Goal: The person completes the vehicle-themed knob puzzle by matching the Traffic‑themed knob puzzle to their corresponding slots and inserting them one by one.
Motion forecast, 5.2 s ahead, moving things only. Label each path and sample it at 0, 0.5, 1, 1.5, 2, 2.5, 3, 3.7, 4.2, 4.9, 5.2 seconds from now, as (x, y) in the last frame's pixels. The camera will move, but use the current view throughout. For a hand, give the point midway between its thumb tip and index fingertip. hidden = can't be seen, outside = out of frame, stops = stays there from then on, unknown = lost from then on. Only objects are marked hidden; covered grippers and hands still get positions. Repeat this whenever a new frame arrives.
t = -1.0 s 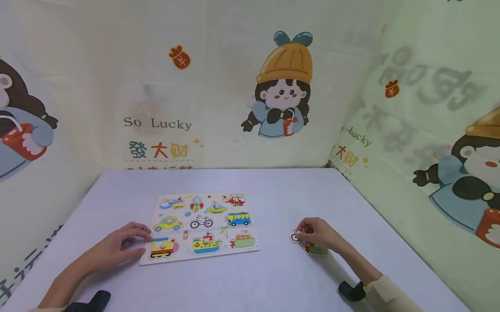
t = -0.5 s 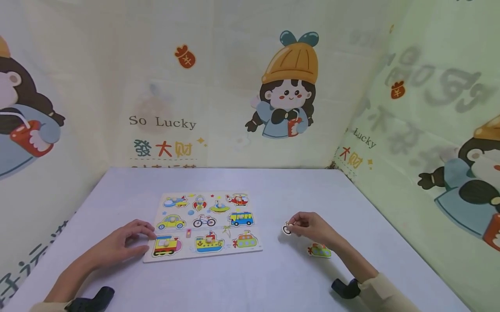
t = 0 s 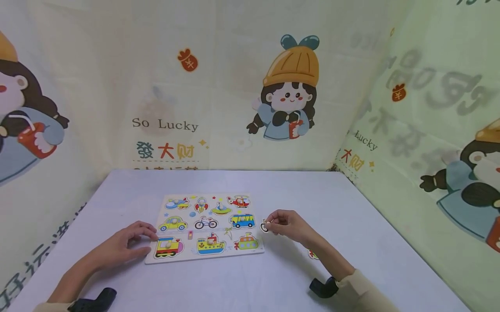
bicycle puzzle piece: (271, 226) (254, 227) (245, 225) (229, 226) (217, 223) (209, 220) (206, 219) stops
right hand: (266, 227) (250, 230) (240, 228) (224, 228) (212, 226) (204, 223) stops

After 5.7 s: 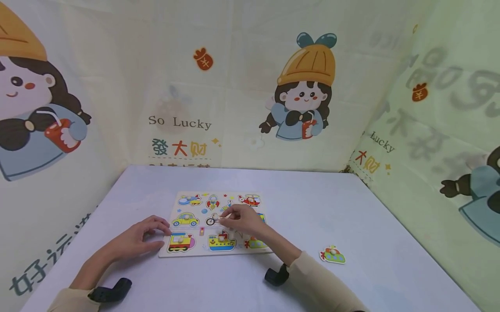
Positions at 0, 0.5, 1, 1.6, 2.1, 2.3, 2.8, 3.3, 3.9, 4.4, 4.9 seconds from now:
right hand: (219, 223) (235, 225) (247, 227) (259, 235) (266, 238) (273, 238) (290, 241) (302, 250) (319, 252) (325, 251) (327, 251)

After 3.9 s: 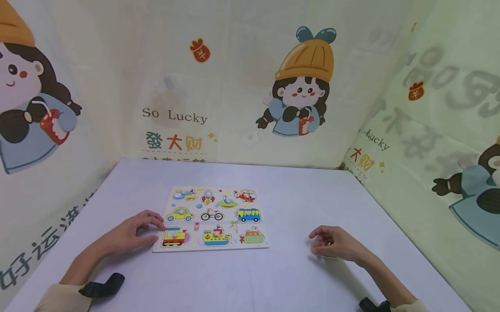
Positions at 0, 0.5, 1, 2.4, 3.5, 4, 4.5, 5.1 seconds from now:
green submarine puzzle piece: (327, 256) (325, 252) (326, 252) (313, 246) (283, 238) (271, 236) (261, 237) (251, 237)
right hand: (314, 249) (319, 248) (322, 248) (311, 242) (280, 234) (268, 233) (257, 234) (246, 237)

